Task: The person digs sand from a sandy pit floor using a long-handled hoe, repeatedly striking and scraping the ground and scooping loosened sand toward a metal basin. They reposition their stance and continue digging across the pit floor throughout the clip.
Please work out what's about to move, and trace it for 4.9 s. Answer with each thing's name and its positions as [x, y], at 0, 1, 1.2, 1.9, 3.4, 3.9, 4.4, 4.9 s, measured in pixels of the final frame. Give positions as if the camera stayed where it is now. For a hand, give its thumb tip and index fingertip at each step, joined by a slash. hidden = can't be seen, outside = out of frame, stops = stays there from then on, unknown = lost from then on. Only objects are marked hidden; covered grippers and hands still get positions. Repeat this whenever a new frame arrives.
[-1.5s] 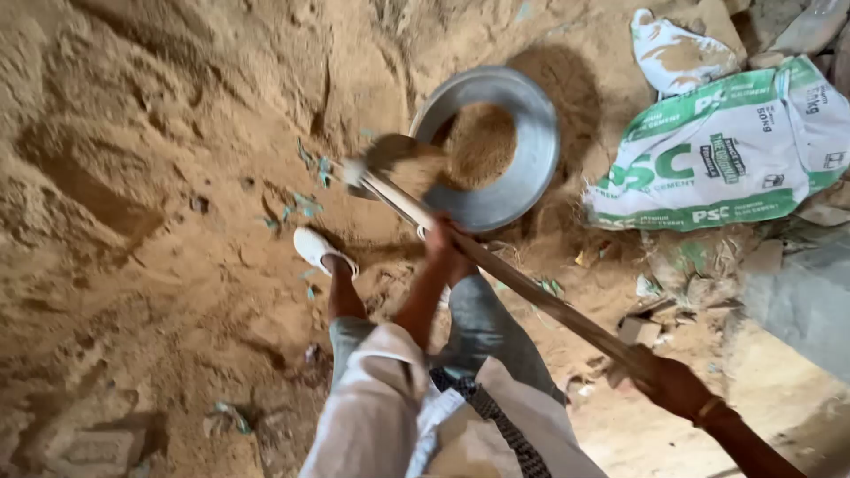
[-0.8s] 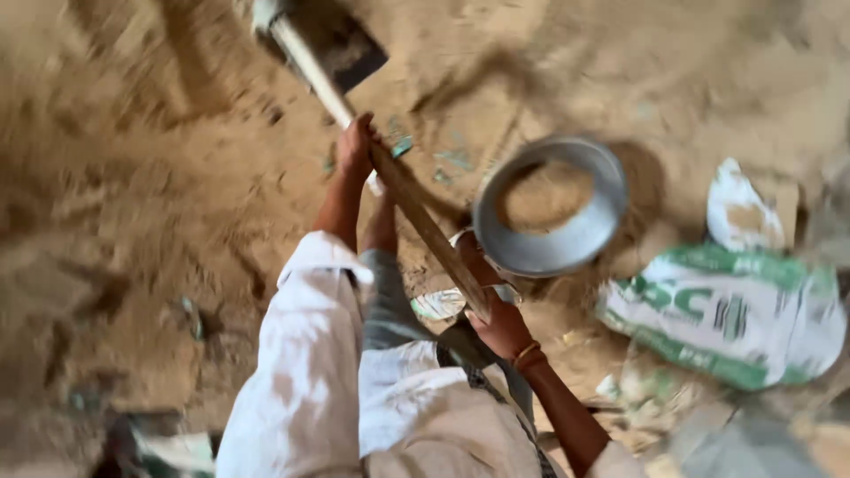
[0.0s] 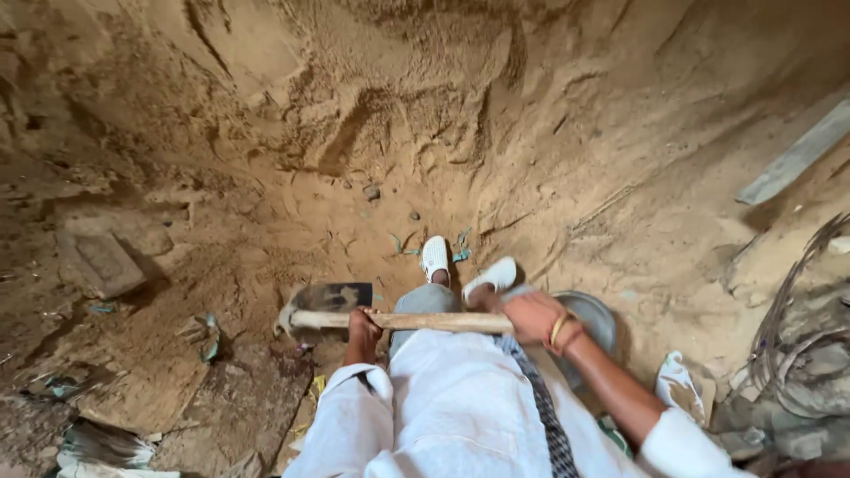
long wooden-handled hoe: [382, 320] [350, 272] [346, 264] [358, 148] [146, 81] [120, 99] [189, 143] [242, 160]
left hand: [365, 300]/[364, 303] [339, 244]/[340, 248] [343, 239]/[341, 242] [379, 134]/[386, 136] [246, 69]/[248, 77] [235, 80]/[244, 83] [272, 123]/[279, 129] [296, 163]/[296, 170]
right hand: [513, 324]/[499, 317] [495, 282]/[475, 270] [508, 285]/[489, 273] [529, 288]/[533, 270] [175, 144]/[198, 130] [185, 154]/[200, 134] [269, 222]/[281, 207] [374, 295]/[381, 264]

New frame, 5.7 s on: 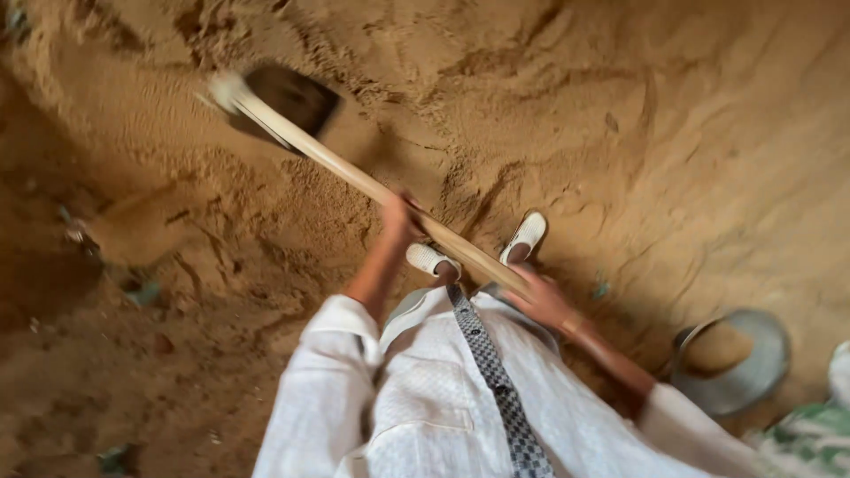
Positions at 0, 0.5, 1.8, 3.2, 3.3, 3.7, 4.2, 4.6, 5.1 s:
long wooden-handled hoe: [356, 178] [484, 261] [538, 202] [418, 287] [410, 303] [373, 340] [342, 353] [319, 338] [385, 315]
left hand: [406, 192]/[409, 199] [506, 267]/[511, 272] [569, 216]/[570, 223] [434, 263]/[434, 269] [427, 275]/[428, 281] [393, 301]/[396, 305] [379, 325]/[380, 326] [381, 310]/[386, 318] [444, 299]/[433, 300]
right hand: [504, 294]/[511, 264] [571, 410]/[581, 385] [646, 341]/[663, 315] [497, 310]/[491, 286] [488, 316]/[480, 294] [433, 339]/[423, 317] [434, 372]/[437, 352] [402, 344]/[392, 324] [455, 344]/[459, 322]

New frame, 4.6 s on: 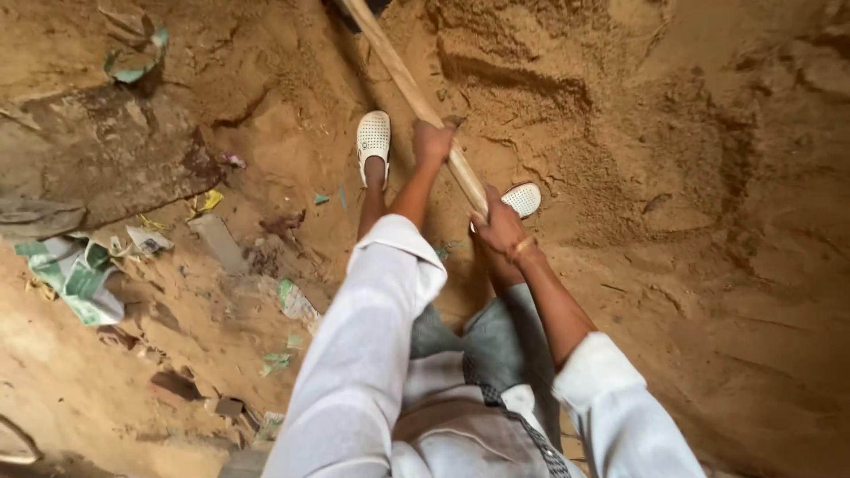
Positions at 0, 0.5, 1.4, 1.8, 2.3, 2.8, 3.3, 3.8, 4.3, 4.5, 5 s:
long wooden-handled hoe: [390, 62] [456, 140] [517, 210] [545, 256] [623, 247] [510, 203] [423, 65] [453, 53] [459, 92] [492, 170] [532, 227]
left hand: [456, 128]/[441, 135] [505, 204]/[492, 185] [517, 241]/[517, 247] [526, 172]/[521, 181] [632, 202]/[619, 216] [504, 158]/[499, 164] [467, 117]/[468, 127] [497, 113]/[487, 133] [502, 183]/[483, 189] [529, 251]/[503, 238] [545, 302]/[521, 287]
right hand: [468, 211]/[480, 182] [502, 275]/[519, 260] [495, 270]/[493, 267] [588, 386]/[578, 351] [743, 403]/[746, 379] [598, 401]/[602, 370] [470, 187]/[487, 154] [489, 165]/[508, 149] [493, 237]/[506, 223] [526, 306]/[538, 296] [533, 350]/[538, 347]

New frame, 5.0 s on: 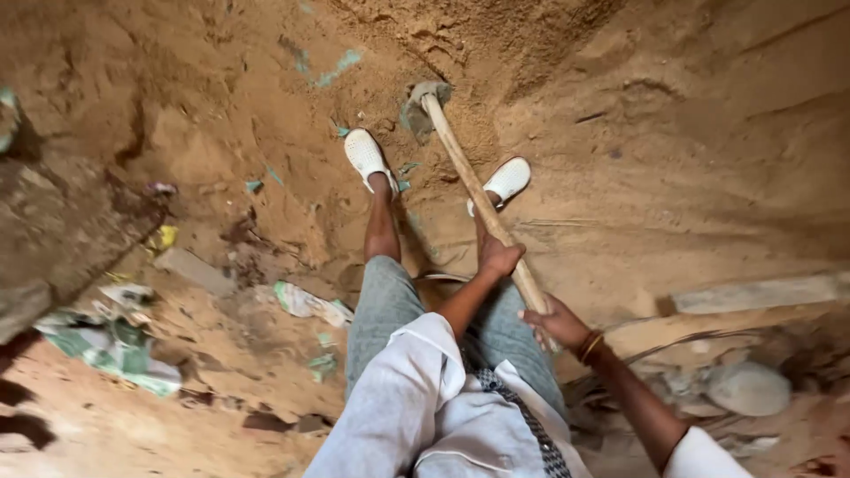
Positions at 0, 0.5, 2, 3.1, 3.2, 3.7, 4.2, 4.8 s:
long wooden-handled hoe: [470, 183] [462, 203] [336, 163] [502, 202] [509, 203] [487, 201] [613, 233] [486, 205]
left hand: [522, 250]/[495, 243] [474, 210]/[478, 216] [379, 176]/[380, 182] [548, 249]/[541, 270] [552, 251]/[541, 272] [503, 228]/[509, 237] [611, 214]/[621, 210] [485, 177]/[489, 180]
right hand: [519, 315]/[527, 306] [464, 276]/[466, 276] [436, 305]/[444, 282] [559, 334]/[568, 316] [561, 334]/[574, 315] [496, 286]/[494, 273] [701, 419]/[693, 377] [603, 378]/[612, 357]

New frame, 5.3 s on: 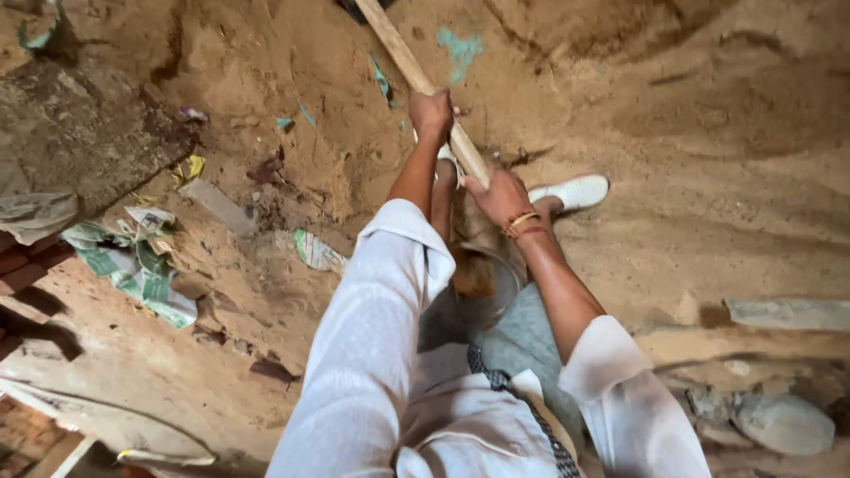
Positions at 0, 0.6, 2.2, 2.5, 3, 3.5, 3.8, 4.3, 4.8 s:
long wooden-handled hoe: [396, 50] [460, 112] [754, 261] [527, 227] [337, 290] [299, 304] [292, 254] outside outside
left hand: [445, 87]/[445, 99] [526, 159]/[524, 172] [749, 187]/[737, 200] [494, 159]/[490, 170] [300, 236]/[301, 248] [276, 246]/[277, 258] [253, 199]/[252, 212] outside outside
right hand: [466, 181]/[484, 173] [551, 246]/[569, 233] unknown

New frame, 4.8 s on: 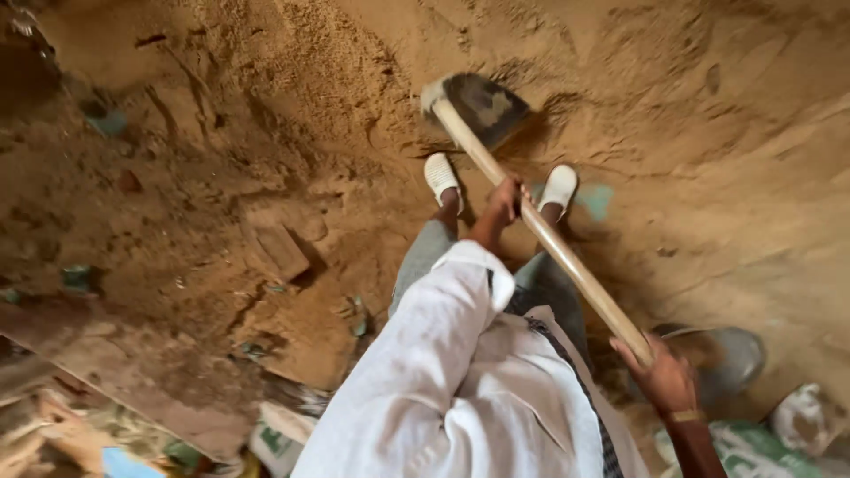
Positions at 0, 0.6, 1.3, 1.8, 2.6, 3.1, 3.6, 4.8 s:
long wooden-handled hoe: [511, 193] [423, 119] [630, 99] [646, 135] [638, 120] [541, 185] [548, 195] [616, 264]
left hand: [517, 170]/[522, 176] [449, 123]/[451, 132] [638, 145]/[639, 156] [657, 230]/[655, 235] [670, 221]/[667, 232] [579, 276]/[571, 280] [582, 344]/[571, 328] [557, 415]/[539, 402]
right hand: [614, 340]/[641, 327] [527, 285]/[538, 278] [680, 306]/[696, 304] [658, 318]/[671, 313] [669, 268]/[659, 278] [612, 255]/[609, 265] [540, 189]/[544, 201] [598, 254]/[602, 260]

